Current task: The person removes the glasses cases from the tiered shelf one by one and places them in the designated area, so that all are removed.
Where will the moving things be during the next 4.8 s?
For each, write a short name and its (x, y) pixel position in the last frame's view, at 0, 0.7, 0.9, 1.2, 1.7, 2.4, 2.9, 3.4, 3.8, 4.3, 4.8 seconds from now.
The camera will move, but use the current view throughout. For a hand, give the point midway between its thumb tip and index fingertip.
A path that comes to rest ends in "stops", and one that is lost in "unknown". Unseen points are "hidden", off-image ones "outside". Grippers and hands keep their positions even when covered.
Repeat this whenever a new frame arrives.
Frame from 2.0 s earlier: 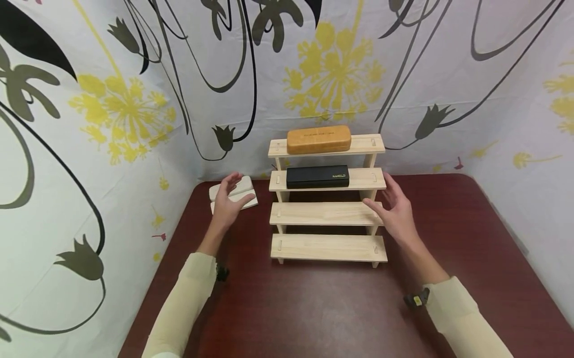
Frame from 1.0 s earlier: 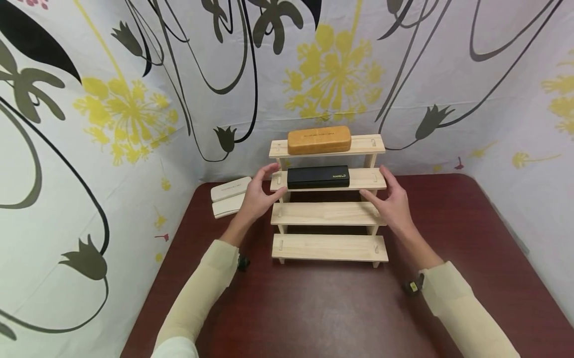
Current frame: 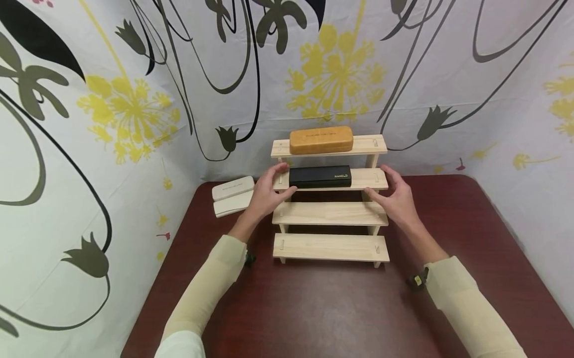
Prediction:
black glasses case: (320, 177) (320, 177) (320, 177) (320, 178) (320, 178) (320, 178) (319, 179) (318, 180) (315, 181) (307, 182) (301, 191)
left hand: (296, 177) (297, 177) (298, 178) (298, 180) (298, 179) (299, 181) (299, 184) (298, 183) (295, 183) (286, 185) (279, 194)

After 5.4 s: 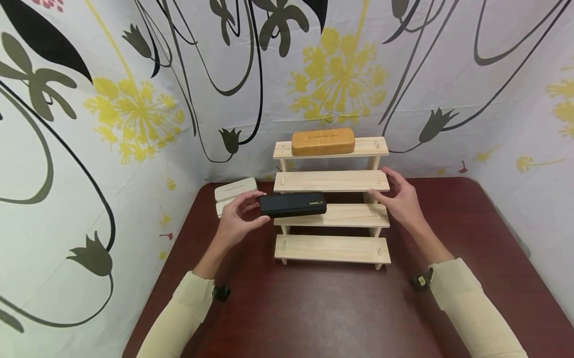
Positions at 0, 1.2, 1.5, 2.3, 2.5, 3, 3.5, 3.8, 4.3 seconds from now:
black glasses case: (293, 204) (264, 211) (259, 211) (248, 208) (245, 207) (245, 212) (245, 216) stops
left hand: (271, 206) (243, 215) (238, 216) (228, 213) (226, 213) (228, 216) (231, 218) (231, 220) (229, 222)

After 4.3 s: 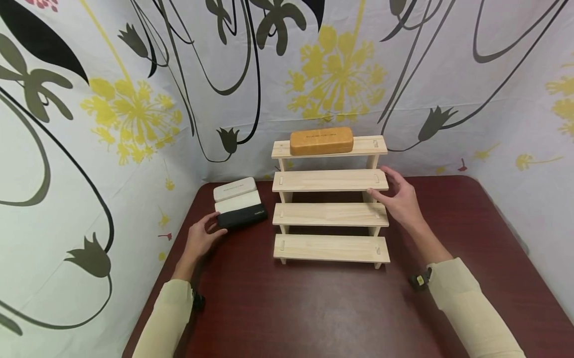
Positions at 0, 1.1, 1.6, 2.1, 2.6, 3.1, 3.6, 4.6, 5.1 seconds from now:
black glasses case: (241, 217) (240, 217) (240, 216) (240, 215) (237, 214) (236, 212) (235, 212) (239, 205) (239, 205)
left hand: (228, 222) (227, 223) (225, 221) (226, 220) (224, 218) (222, 215) (219, 212) (245, 181) (257, 184)

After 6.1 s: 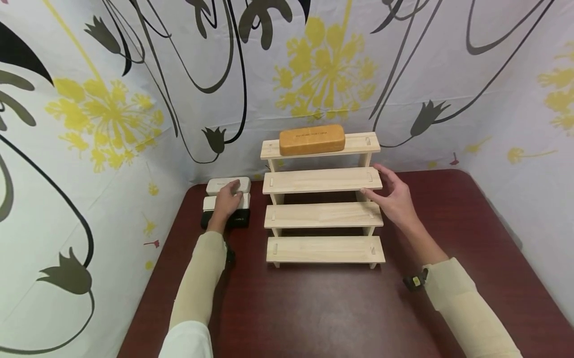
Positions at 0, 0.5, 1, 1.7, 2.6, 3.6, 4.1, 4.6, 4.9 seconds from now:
orange-brown glasses case: (312, 139) (312, 139) (312, 139) (312, 139) (312, 139) (312, 139) (310, 142) (304, 144) (303, 147)
left hand: (245, 186) (239, 178) (240, 168) (258, 147) (291, 139) (294, 140) (291, 142) (286, 146) (284, 149)
right hand: (374, 177) (373, 177) (374, 176) (380, 161) (371, 143) stops

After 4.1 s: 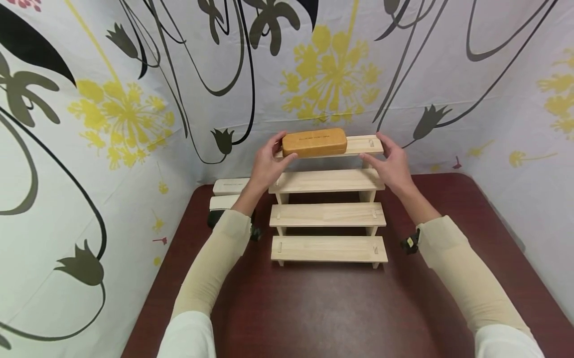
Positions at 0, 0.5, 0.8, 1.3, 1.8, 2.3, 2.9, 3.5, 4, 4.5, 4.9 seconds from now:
orange-brown glasses case: (315, 143) (310, 145) (308, 148) (304, 153) (299, 166) (302, 184) (301, 190) (279, 189) (262, 196) (249, 200) (240, 203)
left hand: (297, 144) (292, 147) (290, 150) (285, 156) (280, 168) (284, 183) (282, 190) (260, 191) (242, 200) (229, 206) (220, 209)

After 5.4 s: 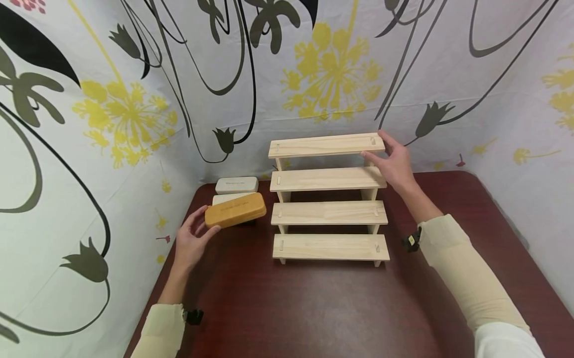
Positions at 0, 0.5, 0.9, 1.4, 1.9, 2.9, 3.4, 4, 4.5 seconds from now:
orange-brown glasses case: (236, 211) (233, 220) (234, 225) (234, 229) stops
left hand: (218, 216) (217, 223) (218, 227) (219, 231) stops

